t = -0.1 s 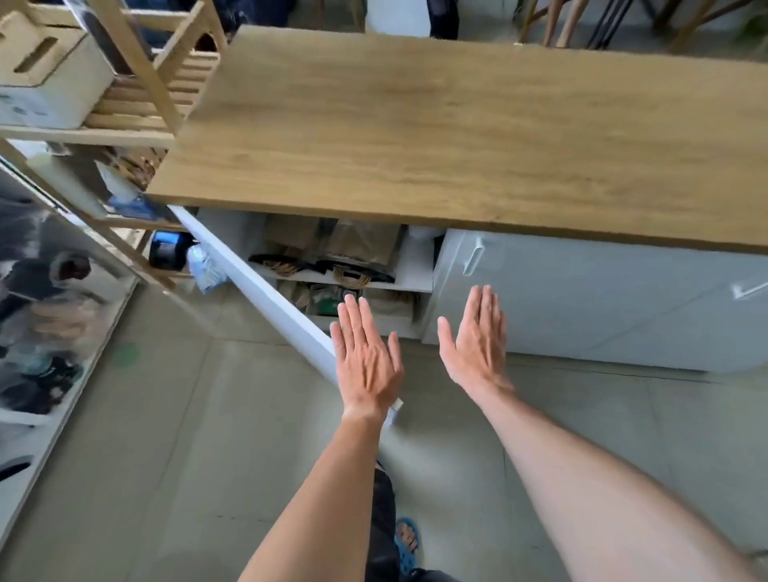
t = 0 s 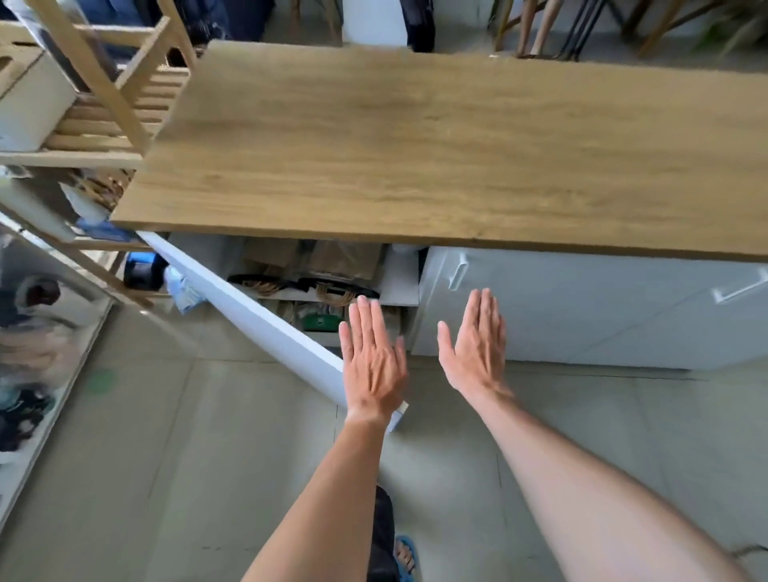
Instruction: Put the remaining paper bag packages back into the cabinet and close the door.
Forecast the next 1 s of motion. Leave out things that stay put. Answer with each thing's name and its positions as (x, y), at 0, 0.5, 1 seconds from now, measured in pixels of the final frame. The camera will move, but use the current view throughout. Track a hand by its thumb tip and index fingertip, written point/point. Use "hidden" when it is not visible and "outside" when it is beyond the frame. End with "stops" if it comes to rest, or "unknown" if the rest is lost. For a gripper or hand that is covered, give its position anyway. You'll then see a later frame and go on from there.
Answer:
white cabinet door: (266, 331) (290, 273) (298, 260)
left hand: (396, 339)/(370, 304) (439, 312)/(449, 267) (396, 298)/(408, 255)
right hand: (444, 324)/(479, 292) (477, 279)/(492, 247) (478, 255)/(495, 230)

